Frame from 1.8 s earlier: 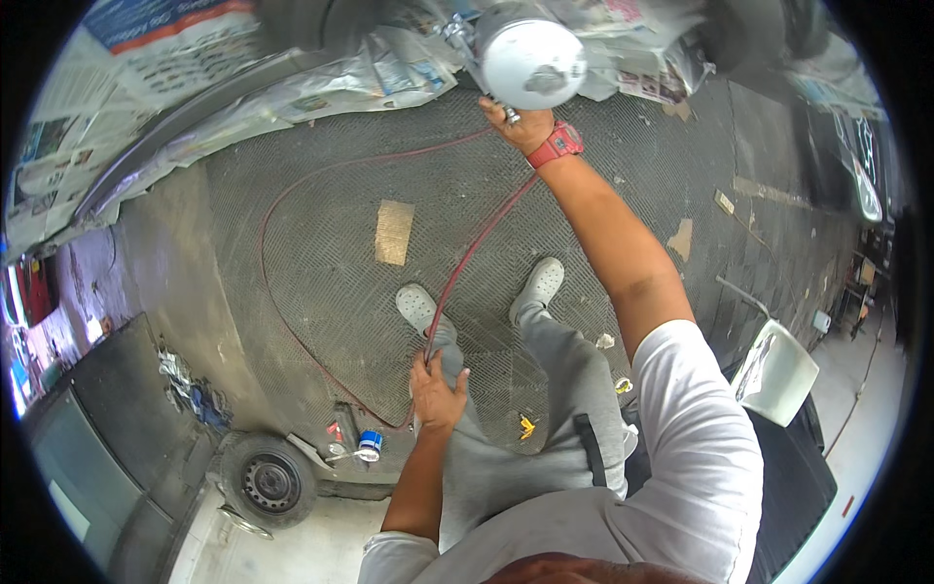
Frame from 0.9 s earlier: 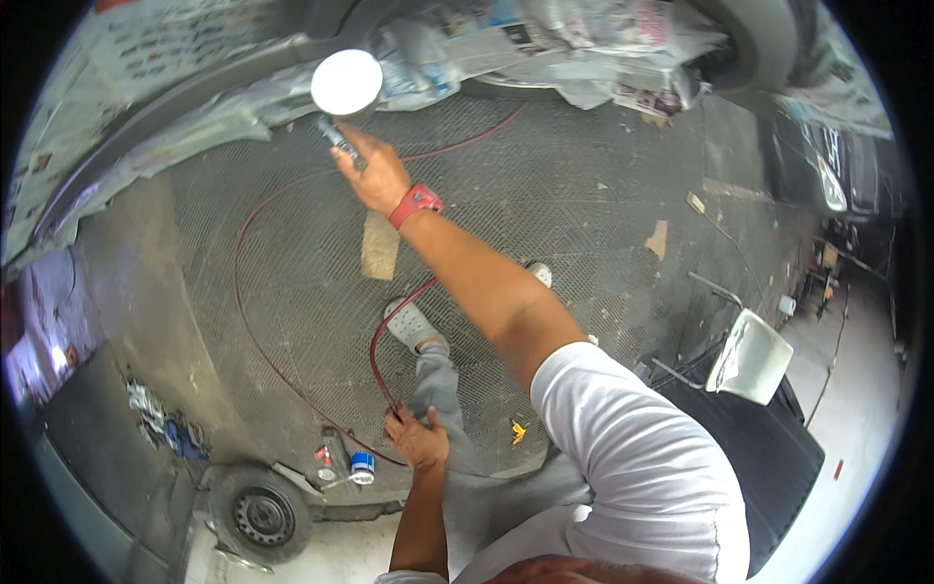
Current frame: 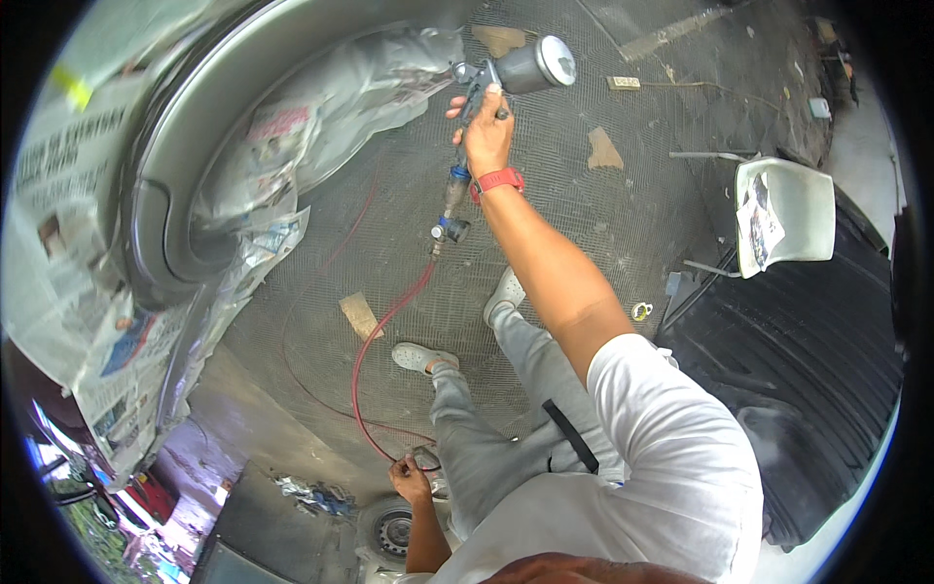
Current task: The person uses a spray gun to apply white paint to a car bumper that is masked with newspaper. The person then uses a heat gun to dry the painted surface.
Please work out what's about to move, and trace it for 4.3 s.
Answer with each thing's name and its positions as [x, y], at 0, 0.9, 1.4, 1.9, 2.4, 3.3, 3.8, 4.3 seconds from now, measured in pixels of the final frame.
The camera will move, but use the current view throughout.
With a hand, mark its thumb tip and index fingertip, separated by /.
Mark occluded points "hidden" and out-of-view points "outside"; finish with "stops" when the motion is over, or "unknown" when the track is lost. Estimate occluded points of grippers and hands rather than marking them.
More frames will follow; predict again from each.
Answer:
metal spray gun with paint cup: [496, 80] [531, 34] [562, 16] [602, 3] [568, 3] [569, 1] outside outside
red air hose: [356, 380] [444, 225] [495, 157] [531, 183] [575, 254] [583, 288] [604, 260] [588, 261]
left hand: [409, 455]/[408, 461] [497, 288]/[486, 298] [532, 208]/[520, 209] [569, 233]/[554, 233] [624, 306]/[613, 313] [633, 334]/[625, 346] [649, 304]/[639, 314] [640, 311]/[634, 323]
right hand: [492, 83]/[469, 87] [519, 37]/[516, 27] [552, 29]/[554, 19] [599, 14]/[594, 6] [579, 22]/[561, 13] [573, 19]/[555, 11] outside outside

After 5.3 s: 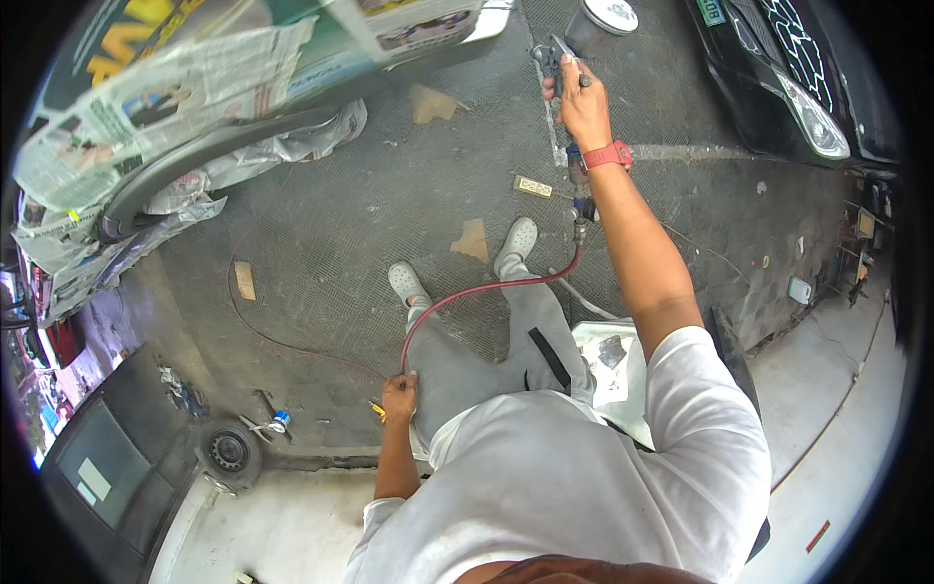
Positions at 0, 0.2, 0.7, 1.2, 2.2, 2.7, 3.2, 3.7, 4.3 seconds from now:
metal spray gun with paint cup: [575, 53] [570, 42] outside [582, 53] [550, 48] [528, 22] outside outside outside
red air hose: [420, 317] [458, 313] [484, 298] [491, 295] [542, 136] [538, 103] [537, 32] outside outside
left hand: [413, 374]/[409, 385] [442, 370]/[436, 380] [486, 357]/[479, 367] [490, 350]/[479, 361] [559, 168]/[549, 173] [580, 129]/[568, 130] [599, 50]/[590, 56] outside outside
right hand: [565, 56]/[552, 66] [577, 46]/[555, 52] outside/[577, 0] [586, 64]/[569, 70] [564, 70]/[551, 58] [546, 32]/[531, 26] outside outside outside

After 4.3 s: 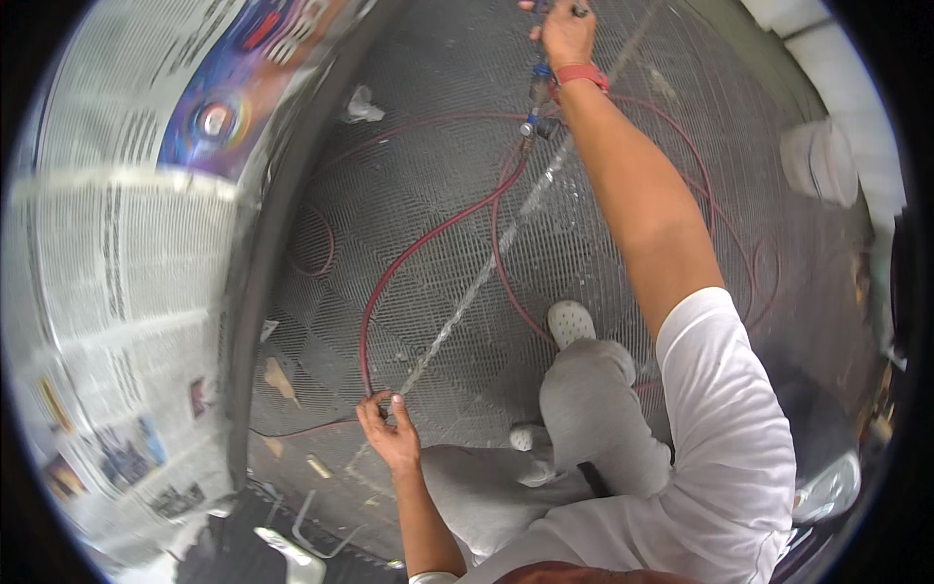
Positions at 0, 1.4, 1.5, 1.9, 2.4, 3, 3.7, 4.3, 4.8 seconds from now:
metal spray gun with paint cup: [544, 29] [275, 491] [275, 483] [346, 390] [581, 51] outside [302, 460] [266, 511] [252, 491]
red air hose: [374, 295] [371, 533] [366, 523] [372, 451] [422, 348] [401, 330] [362, 466] [371, 536] [356, 502]
left hand: [396, 393]/[387, 394] [395, 543]/[399, 542] [387, 536]/[392, 534] [371, 463]/[373, 465] [432, 382]/[418, 384] [415, 386]/[401, 389] [362, 484]/[366, 485] [396, 548]/[400, 545] [372, 522]/[375, 519]
right hand: outside [282, 499]/[267, 484] [285, 491]/[268, 476] [362, 408]/[355, 372] [584, 76]/[558, 80] outside [298, 478]/[291, 443] [267, 524]/[255, 506] [257, 505]/[251, 481]

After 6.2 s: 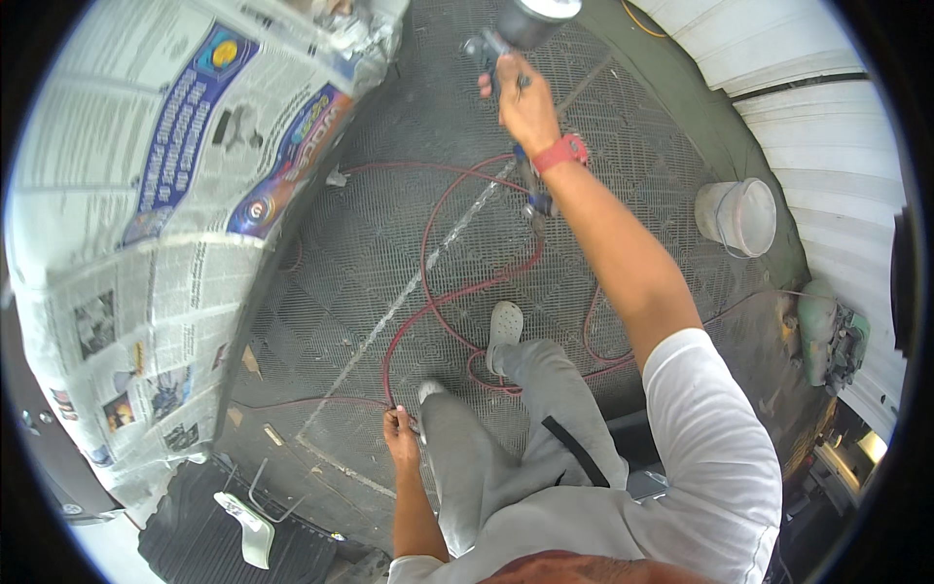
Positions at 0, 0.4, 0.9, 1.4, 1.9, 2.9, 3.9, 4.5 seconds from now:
metal spray gun with paint cup: [511, 44] outside outside outside outside outside outside [457, 20]
red air hose: [401, 331] [478, 306] [524, 253] [568, 168] [647, 131] [663, 149] [508, 148] [510, 140]
left hand: [400, 407]/[405, 422] [453, 367]/[460, 388] [502, 306]/[505, 337] [610, 227]/[623, 253] [711, 160]/[729, 173] [730, 150]/[741, 155] [533, 168]/[547, 184] [525, 149]/[532, 166]
right hand: [492, 59]/[489, 48] outside outside outside outside outside outside [478, 33]/[448, 31]

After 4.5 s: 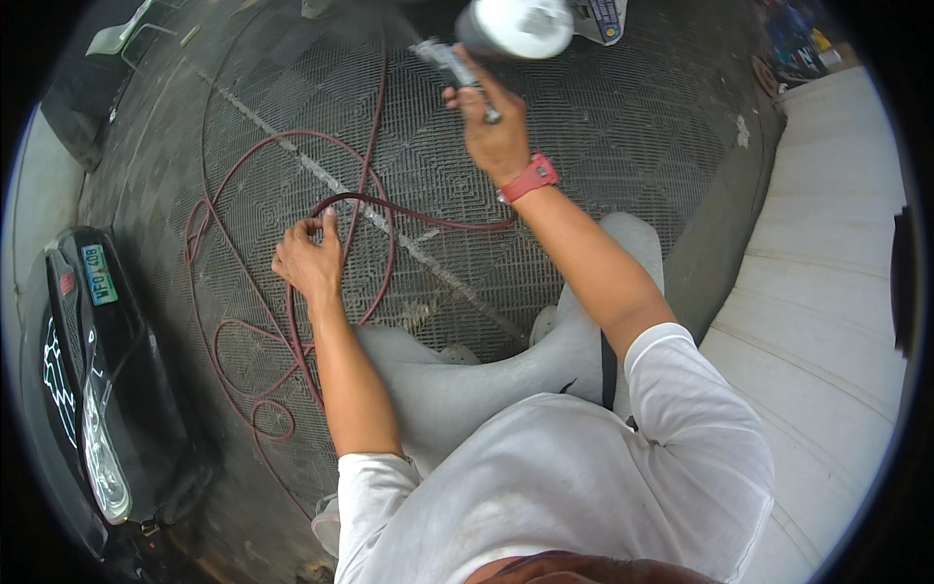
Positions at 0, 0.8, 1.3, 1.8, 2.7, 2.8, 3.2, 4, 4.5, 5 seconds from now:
metal spray gun with paint cup: [482, 55] [585, 19] [429, 69] outside outside outside [652, 7] outside hidden hidden
red air hose: [350, 196] [326, 173] [327, 182] [391, 230] [536, 218] [542, 230] [511, 174] [577, 186] [656, 329] [712, 185]
left hand: [330, 213]/[317, 227] [309, 234]/[295, 247] [315, 198]/[302, 214] [323, 303]/[317, 313] [559, 305]/[553, 325] [557, 304]/[552, 324] [562, 266]/[558, 283] [619, 258]/[609, 285] [690, 401]/[656, 420] [747, 244]/[723, 274]
right hand: [457, 88]/[459, 48] [588, 26]/[558, 22] [432, 95]/[417, 69] outside [646, 2]/outside [622, 14]/[602, 8] [641, 1]/[637, 1] outside unknown

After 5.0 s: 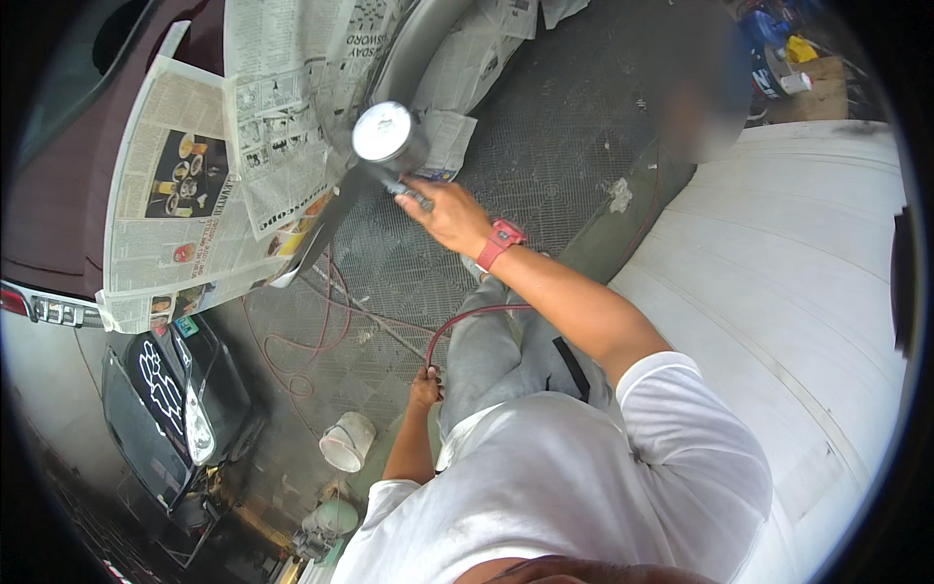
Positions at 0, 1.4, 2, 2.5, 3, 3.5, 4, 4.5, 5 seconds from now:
metal spray gun with paint cup: [391, 158] outside outside outside outside [382, 153] [408, 53] outside outside
red air hose: [445, 326] [562, 168] [553, 151] [546, 187] [531, 248] [523, 295] [524, 290] [544, 223] [514, 149]
left hand: [435, 365]/[436, 370] [540, 210]/[534, 219] [542, 186]/[535, 197] [529, 230]/[520, 237] [522, 298]/[512, 301] [530, 345]/[527, 347] [519, 341]/[514, 344] [531, 276]/[525, 276] [482, 190]/[477, 187]
right hand: [402, 196]/[408, 176] outside outside outside outside [405, 182]/[403, 157] [408, 77]/[416, 73] outside outside

